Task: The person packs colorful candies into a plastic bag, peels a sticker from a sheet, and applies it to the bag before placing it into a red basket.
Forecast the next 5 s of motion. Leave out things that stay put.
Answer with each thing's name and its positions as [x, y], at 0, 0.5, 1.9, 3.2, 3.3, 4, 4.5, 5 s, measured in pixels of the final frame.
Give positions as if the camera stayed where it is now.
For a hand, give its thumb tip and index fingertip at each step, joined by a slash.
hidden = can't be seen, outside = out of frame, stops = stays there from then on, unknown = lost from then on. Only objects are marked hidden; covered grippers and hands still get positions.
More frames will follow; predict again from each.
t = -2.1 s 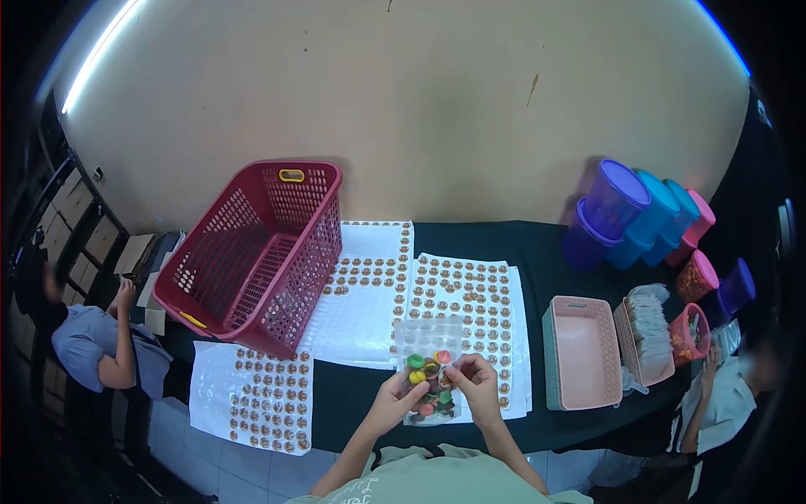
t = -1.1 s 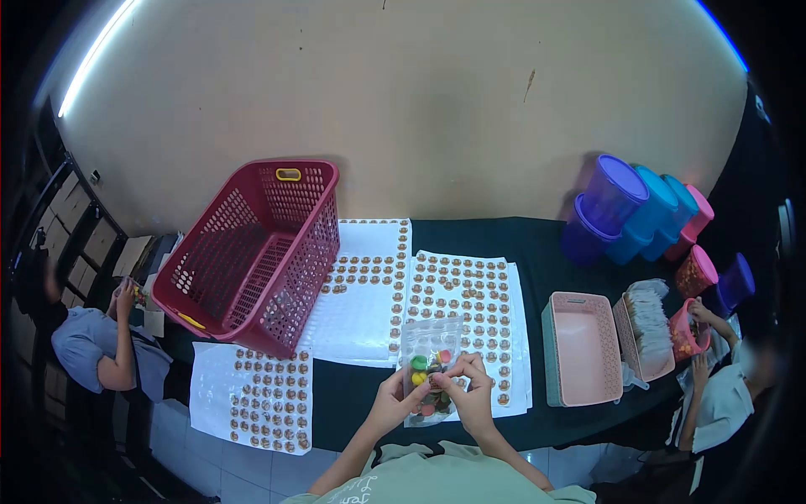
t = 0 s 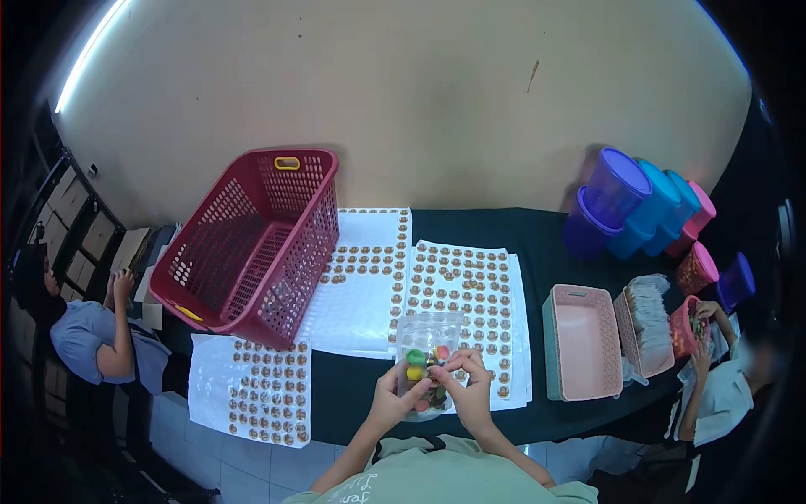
right hand: [433, 373]/[442, 373] [434, 371]/[453, 360] [435, 373]/[440, 371] [434, 381]/[434, 367] [435, 379]/[434, 368] [432, 379]/[433, 365] [430, 379]/[431, 366] [443, 369]/[444, 358]

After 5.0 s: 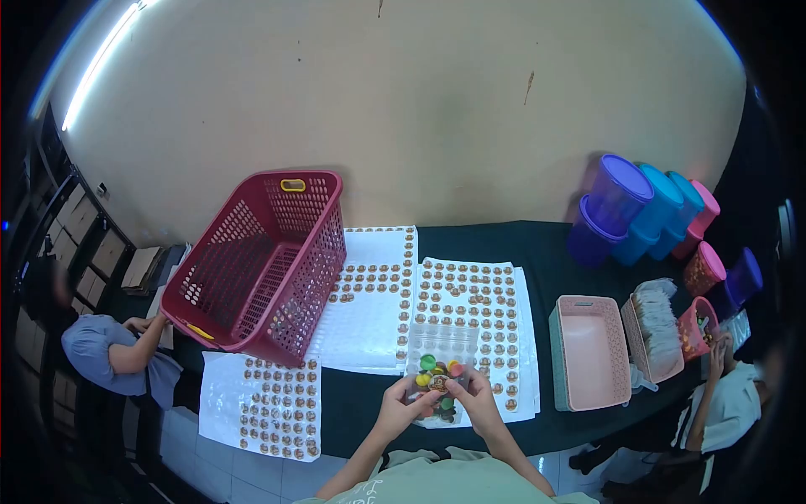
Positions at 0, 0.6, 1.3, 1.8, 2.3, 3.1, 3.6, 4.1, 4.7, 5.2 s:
clear bag of colorful candies: [438, 374] [436, 375] [430, 382] [406, 398] [361, 371] [425, 366] [391, 374] [398, 348] [299, 281] [257, 308]
left hand: [436, 395]/[433, 383] [429, 395]/[430, 380] [414, 381]/[420, 374] [398, 374]/[398, 376] [355, 342]/[358, 349] [421, 364]/[423, 357] [380, 350]/[383, 352] [393, 363]/[365, 333] [299, 298]/[316, 290] [396, 373]/[382, 348]
right hand: [446, 385]/[447, 374] [442, 395]/[441, 377] [436, 391]/[436, 379] [412, 393]/[421, 391] [385, 384]/[396, 385] [429, 353]/[441, 344] [393, 377]/[406, 377] [415, 365]/[417, 366] [462, 333]/[462, 324] [577, 368]/[590, 363]

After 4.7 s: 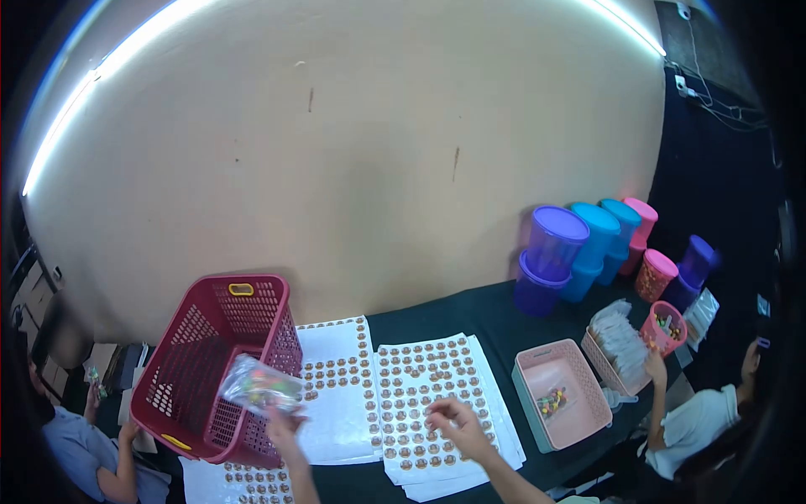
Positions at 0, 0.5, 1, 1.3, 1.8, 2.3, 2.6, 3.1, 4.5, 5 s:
clear bag of colorful candies: [262, 387] [225, 415] stops
clear bag of colorful candies: [554, 401] [554, 398] [554, 388] [534, 379] [401, 471] [416, 476] [401, 466] [365, 468] [417, 454] [407, 464]
round brown sticker: [498, 460] [498, 460] [498, 460] [498, 460] [498, 460] [498, 460] [498, 460] [501, 458] [485, 446] [414, 471]
left hand: [270, 410]/[283, 400] [377, 461]/[357, 441] [412, 490]/[389, 468] [419, 489]/[393, 469] [411, 480]/[394, 463] [418, 479]/[421, 475] [390, 464]/[398, 464] [342, 468]/[348, 458] [416, 460]/[414, 448] [402, 467]/[399, 455]
right hand: [432, 419]/[430, 411] [551, 412]/[562, 404] [550, 397]/[570, 388] [552, 408]/[561, 394] [426, 498]/[425, 486] [427, 493]/[422, 491] [449, 467]/[448, 462] [499, 461]/[504, 456] [490, 445]/[491, 441] [423, 468]/[428, 460]

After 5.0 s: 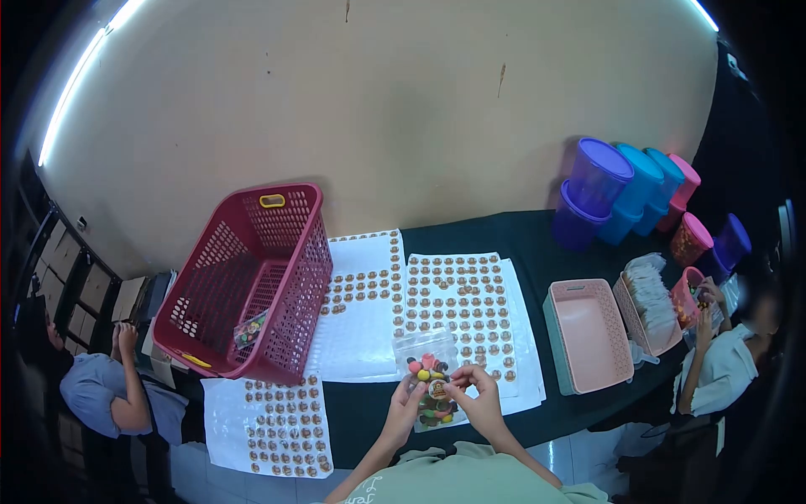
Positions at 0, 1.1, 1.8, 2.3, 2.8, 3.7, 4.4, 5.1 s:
clear bag of colorful candies: [431, 381] [430, 378] [435, 391] [450, 406] [422, 436] [351, 439] [379, 444] [369, 415]
round brown sticker: [437, 389] [433, 387] [433, 402] [447, 423] [415, 448] [342, 447] [369, 458] [363, 429]
left hand: [424, 385]/[422, 373] [431, 390]/[427, 372] [434, 398]/[432, 383] [442, 412]/[446, 397] [415, 438]/[422, 435] [341, 435]/[350, 431] [369, 415]/[380, 418] [345, 388]/[358, 388]
right hand: [447, 388]/[453, 379] [451, 382]/[465, 368] [440, 399]/[447, 385] [457, 419]/[457, 406] [436, 438]/[427, 435] [356, 453]/[358, 444] [372, 453]/[387, 445] [372, 434]/[383, 417]

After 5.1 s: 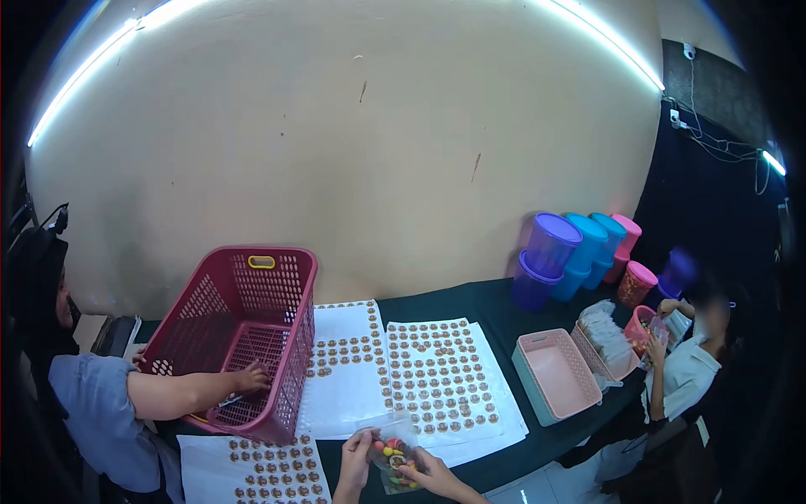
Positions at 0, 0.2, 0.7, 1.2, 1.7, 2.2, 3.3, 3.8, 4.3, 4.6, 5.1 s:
clear bag of colorful candies: [393, 454] [388, 449] [398, 447] [355, 437] [365, 449] [389, 439] [315, 464] [413, 455] [477, 455] [494, 460] [477, 449]
left hand: [366, 433]/[378, 432] [360, 427]/[372, 425] [398, 443]/[400, 437] [334, 411]/[336, 418] [342, 421]/[341, 422] [380, 438]/[377, 431] [301, 445]/[307, 456] [420, 431]/[423, 440] [490, 432]/[488, 436] [502, 431]/[506, 434] [480, 416]/[477, 409]
right hand: [401, 469]/[404, 455] [397, 464]/[400, 451] [406, 442]/[408, 435] [373, 445]/[374, 440] [393, 434]/[397, 434] [388, 436]/[388, 426] [347, 473]/[354, 467] [453, 459]/[451, 461] [510, 442]/[509, 444] [522, 434]/[516, 437] [514, 419]/[508, 425]

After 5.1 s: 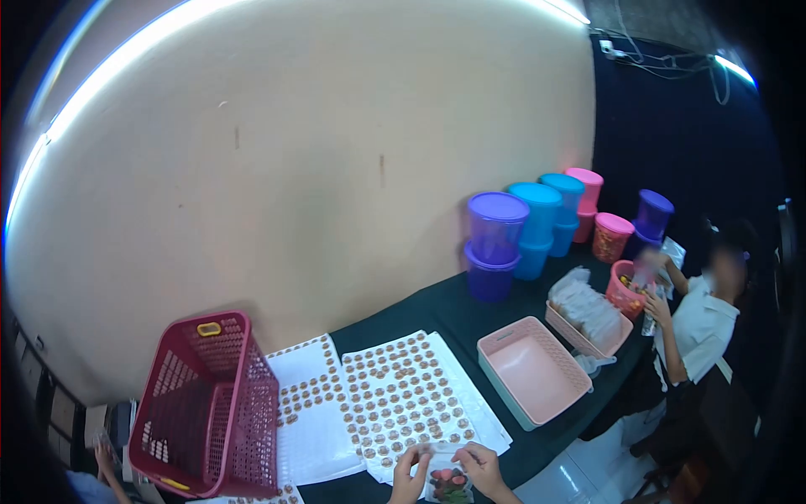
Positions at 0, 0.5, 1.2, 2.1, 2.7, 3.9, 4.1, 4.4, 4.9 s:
clear bag of colorful candies: [447, 475] [412, 445] [399, 488] [393, 473] [363, 471] [224, 470] [224, 470] [224, 470] hidden
clear bag of colorful candies: hidden hidden hidden hidden hidden [562, 391] [562, 391] [562, 391] [544, 373]
left hand: [424, 454]/[422, 445] [401, 477]/[374, 449] [355, 503]/[357, 496] [334, 490]/[330, 484] outside/[336, 492] [380, 497]/[359, 481] [388, 494]/[371, 480] [385, 490]/[370, 479] [385, 486]/[373, 477]
right hand: [458, 456]/[454, 461] [392, 467]/[393, 455] [369, 495]/[378, 483] [392, 468]/[392, 470] [367, 493]/[365, 477] [424, 468]/[430, 480] [464, 425]/[464, 426] [534, 379]/[541, 366] [536, 365]/[546, 347]

